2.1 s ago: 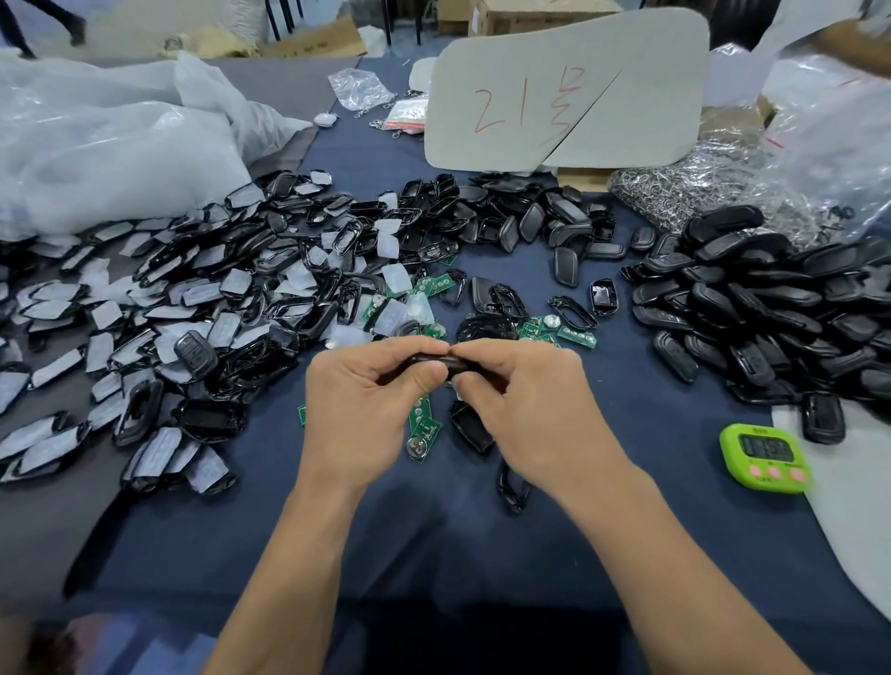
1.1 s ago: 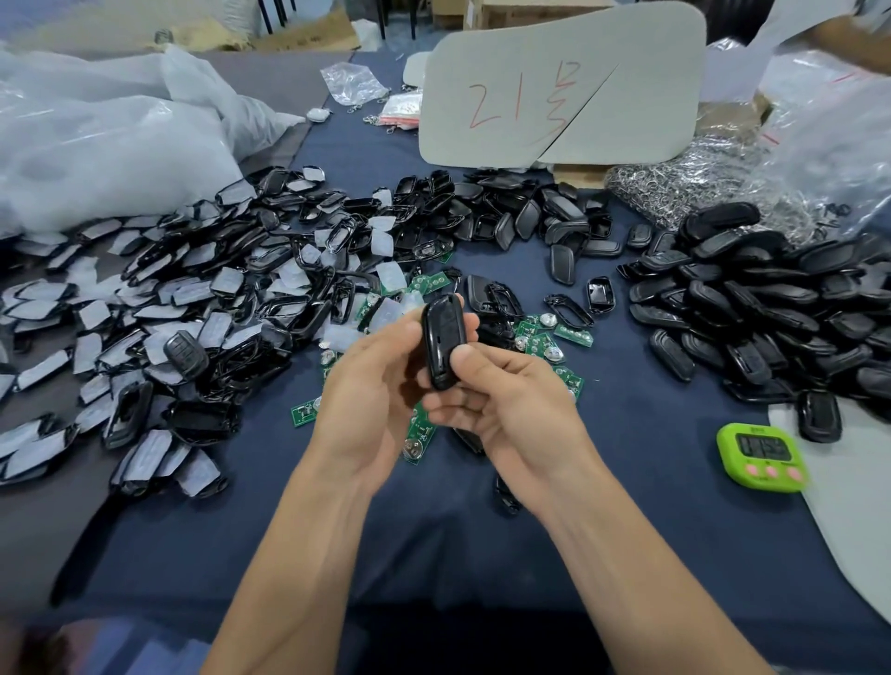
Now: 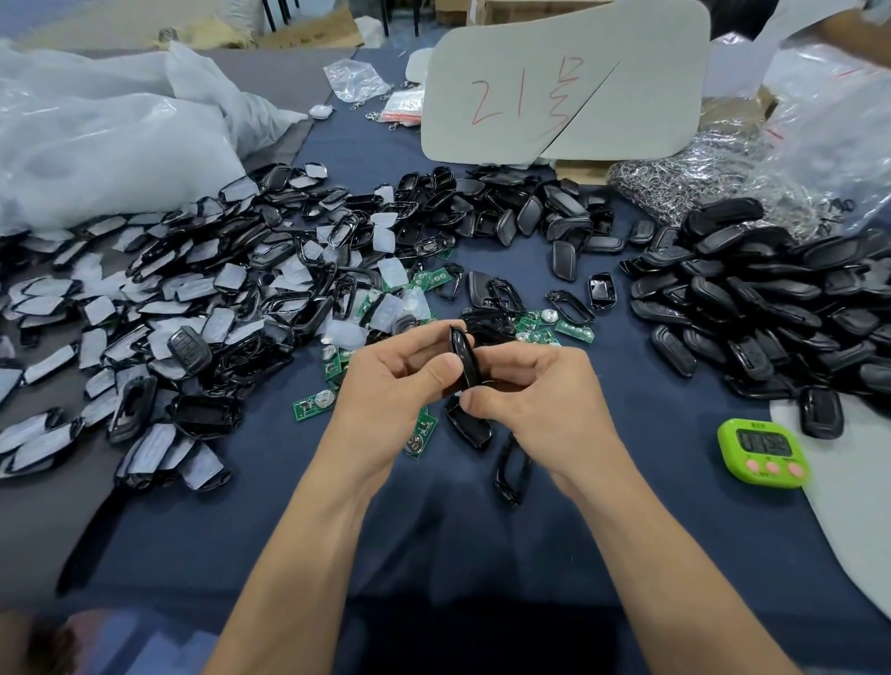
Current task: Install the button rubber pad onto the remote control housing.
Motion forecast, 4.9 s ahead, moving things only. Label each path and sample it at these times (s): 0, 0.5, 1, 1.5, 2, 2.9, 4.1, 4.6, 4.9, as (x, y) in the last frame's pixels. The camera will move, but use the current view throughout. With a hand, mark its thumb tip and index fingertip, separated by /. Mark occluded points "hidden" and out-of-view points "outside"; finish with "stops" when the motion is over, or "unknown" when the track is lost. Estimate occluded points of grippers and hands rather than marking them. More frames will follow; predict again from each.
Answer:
black remote housing half with gray rubber button pad: (461, 359) (462, 358) (476, 349) (464, 369) (456, 346) (463, 378) (480, 414) (481, 420) (477, 401)
black remote housing half with green circuit board: (468, 356) (470, 355) (485, 347) (485, 356) (509, 342) (451, 375) (437, 391) (427, 401) (430, 378)
left hand: (452, 360)/(465, 327) (462, 360)/(471, 321) (473, 357)/(485, 311) (460, 368)/(462, 326) (450, 382)/(440, 331) (457, 363)/(449, 329) (456, 394)/(469, 380) (453, 386)/(458, 401) (462, 385)/(460, 385)
right hand: (457, 400)/(457, 356) (457, 397)/(462, 358) (466, 386)/(475, 335) (470, 403)/(470, 366) (511, 360)/(488, 346) (459, 407)/(443, 383) (478, 423)/(471, 422) (488, 419)/(500, 411) (477, 399)/(494, 397)

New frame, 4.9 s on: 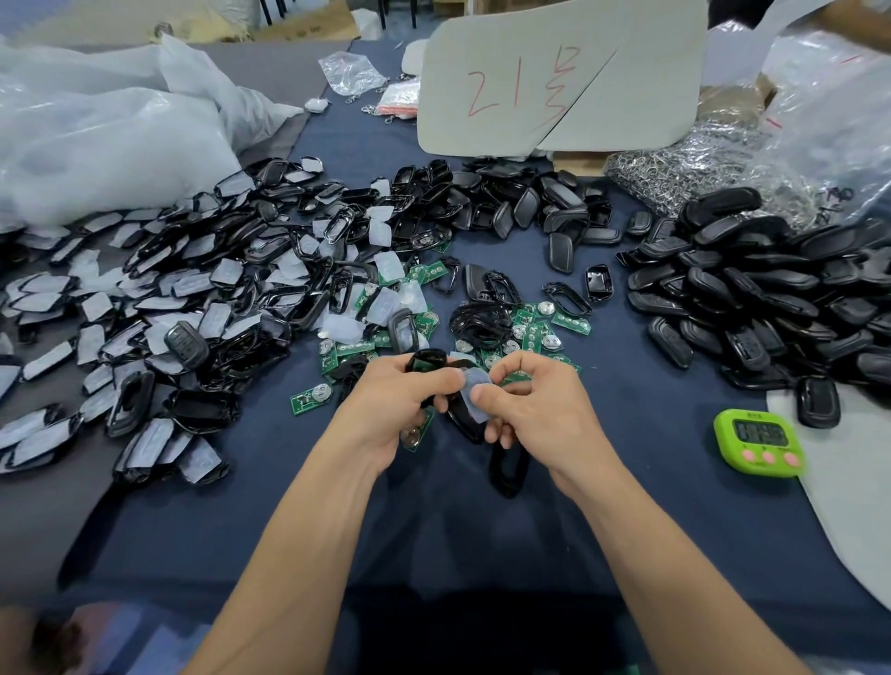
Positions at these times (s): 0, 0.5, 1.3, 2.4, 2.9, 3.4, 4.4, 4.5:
black remote housing half with gray rubber button pad: (473, 392) (461, 298) (460, 301) (459, 302) (456, 311) (453, 308) (482, 305) (484, 317)
black remote housing half with green circuit board: (426, 370) (408, 286) (416, 290) (413, 283) (414, 285) (417, 286) (433, 295) (436, 301)
left hand: (458, 377)/(456, 377) (440, 292)/(432, 302) (452, 300)/(449, 294) (451, 288)/(450, 281) (450, 299)/(448, 286) (448, 293)/(444, 288) (460, 301)/(455, 300) (461, 308)/(463, 297)
right hand: (473, 391)/(490, 388) (465, 307)/(480, 297) (473, 301)/(473, 301) (459, 311)/(457, 310) (458, 305)/(452, 306) (458, 313)/(456, 310) (492, 269)/(480, 294) (483, 289)/(468, 315)

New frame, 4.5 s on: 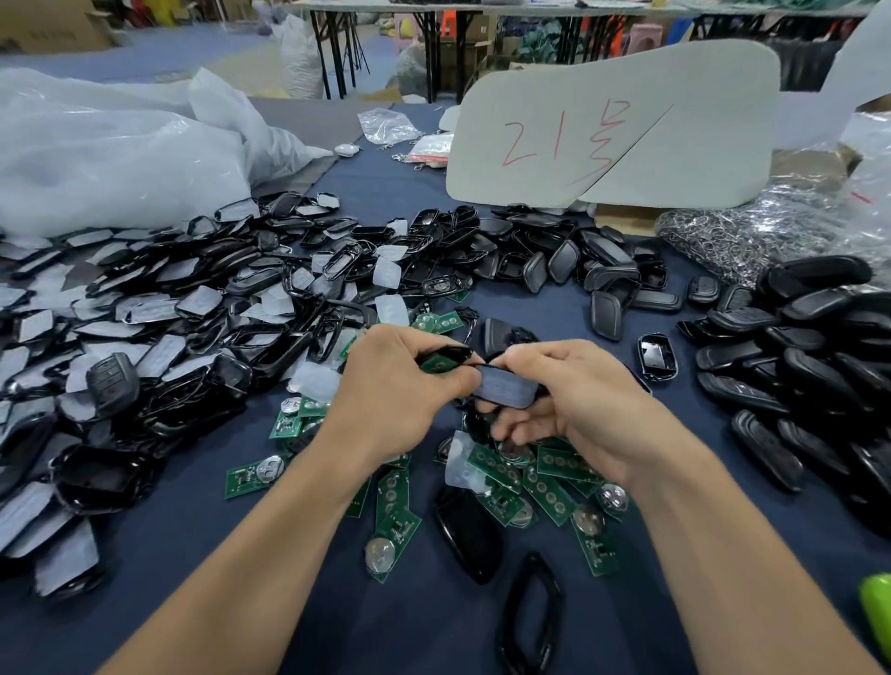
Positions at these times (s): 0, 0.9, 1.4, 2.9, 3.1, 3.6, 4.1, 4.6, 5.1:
black remote housing half with gray rubber button pad: (504, 387) (510, 344) (474, 365) (493, 344) (481, 348) (482, 351) (479, 353) (491, 353) (488, 331)
black remote housing half with green circuit board: (443, 359) (428, 332) (446, 336) (485, 342) (474, 348) (476, 352) (473, 354) (489, 357) (488, 335)
left hand: (475, 371)/(478, 357) (426, 349)/(431, 323) (445, 332)/(479, 322) (483, 375)/(492, 310) (472, 393)/(485, 311) (478, 368)/(480, 316) (478, 366)/(475, 319) (462, 355)/(464, 337) (484, 357)/(492, 319)
right hand: (506, 349)/(483, 382) (524, 332)/(483, 328) (481, 364)/(464, 339) (482, 359)/(488, 329) (476, 375)/(475, 333) (489, 382)/(478, 328) (483, 395)/(480, 341) (501, 374)/(482, 310) (501, 341)/(490, 333)

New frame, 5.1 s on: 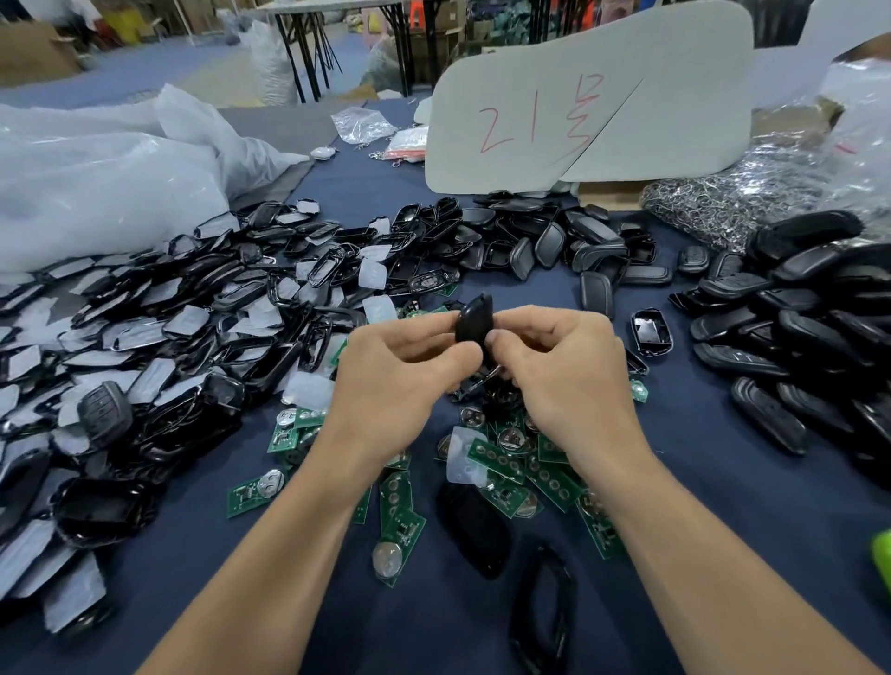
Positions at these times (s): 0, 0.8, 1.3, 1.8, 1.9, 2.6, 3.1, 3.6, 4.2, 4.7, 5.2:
black remote housing half with gray rubber button pad: (475, 324) (464, 340) (468, 344) (468, 348) (472, 354) (476, 353) (473, 353) (472, 362) (457, 351) stops
black remote housing half with green circuit board: (475, 328) (457, 342) (461, 346) (464, 350) (471, 357) (474, 357) (471, 358) (472, 366) (458, 355) (454, 350) (458, 348)
left hand: (473, 351)/(477, 312) (456, 356)/(457, 318) (463, 360)/(458, 313) (468, 351)/(465, 317) (460, 336)/(462, 322) (460, 363)/(459, 305) (457, 377)/(457, 317) (462, 353)/(470, 340) (459, 333)/(461, 308) (432, 308)/(459, 359) (445, 325)/(470, 344)
right hand: (490, 333)/(477, 326) (463, 384)/(458, 328) (464, 387)/(458, 331) (469, 379)/(456, 304) (476, 377)/(448, 303) (484, 346)/(475, 333) (485, 344)/(475, 329) (476, 359)/(471, 333) (466, 357)/(462, 348) (458, 350)/(455, 359) (452, 367)/(438, 366)

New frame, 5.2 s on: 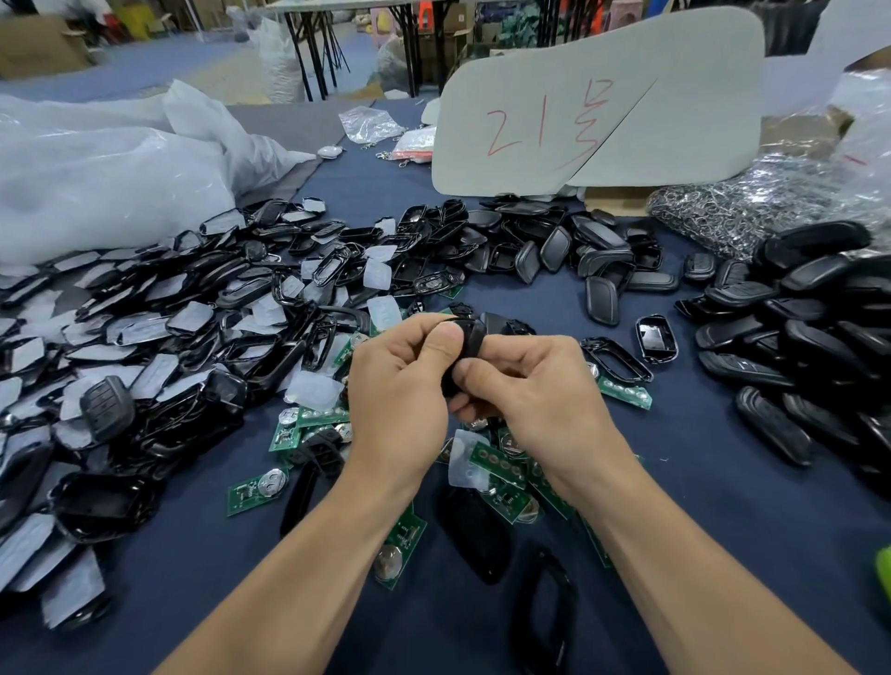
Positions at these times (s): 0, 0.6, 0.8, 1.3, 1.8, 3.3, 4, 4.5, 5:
left hand: (451, 327)/(475, 347) (470, 342)/(487, 305) (467, 361)/(457, 297) (477, 373)/(457, 305) (464, 337)/(466, 310) (471, 313)/(497, 341) (462, 321)/(493, 355) (483, 341)/(505, 322) (471, 344)/(478, 355)
right hand: (457, 370)/(443, 369) (489, 348)/(457, 354) (485, 351)/(473, 338) (462, 393)/(465, 350) (465, 393)/(466, 337) (461, 364)/(454, 355) (485, 348)/(485, 339) (490, 343)/(496, 336) (480, 355)/(496, 357)

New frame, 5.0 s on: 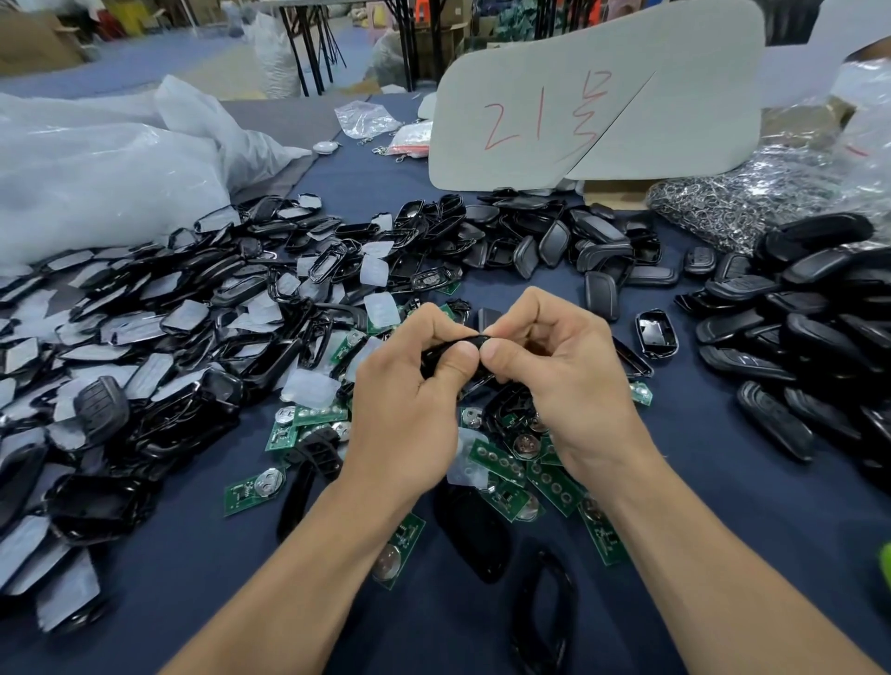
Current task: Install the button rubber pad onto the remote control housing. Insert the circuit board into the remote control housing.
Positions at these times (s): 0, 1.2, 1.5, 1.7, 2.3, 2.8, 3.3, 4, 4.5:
black remote housing half with gray rubber button pad: (457, 355) (449, 347) (471, 333) (471, 338) (469, 339) (632, 242) (889, 262) stops
black remote housing half with green circuit board: (457, 358) (449, 350) (471, 336) (471, 341) (469, 342) (632, 245) (889, 265) stops
dark gray remote cover: (600, 295) (600, 295) (600, 295) (600, 295) (600, 295) (598, 295) (596, 295) (545, 313) (559, 323)
left hand: (469, 341)/(476, 352) (474, 334)/(481, 339) (484, 345)/(485, 318) (485, 350)/(480, 331) (490, 357)/(490, 310) (481, 350)/(479, 304) (462, 350)/(486, 331) (496, 349)/(496, 297) (455, 352)/(417, 265)
right hand: (478, 352)/(495, 353) (469, 358)/(479, 350) (496, 352)/(504, 325) (489, 358)/(499, 334) (490, 354)/(495, 329) (600, 295)/(615, 254) (575, 330)/(582, 300) (552, 290)/(542, 280) (546, 335)/(534, 311)

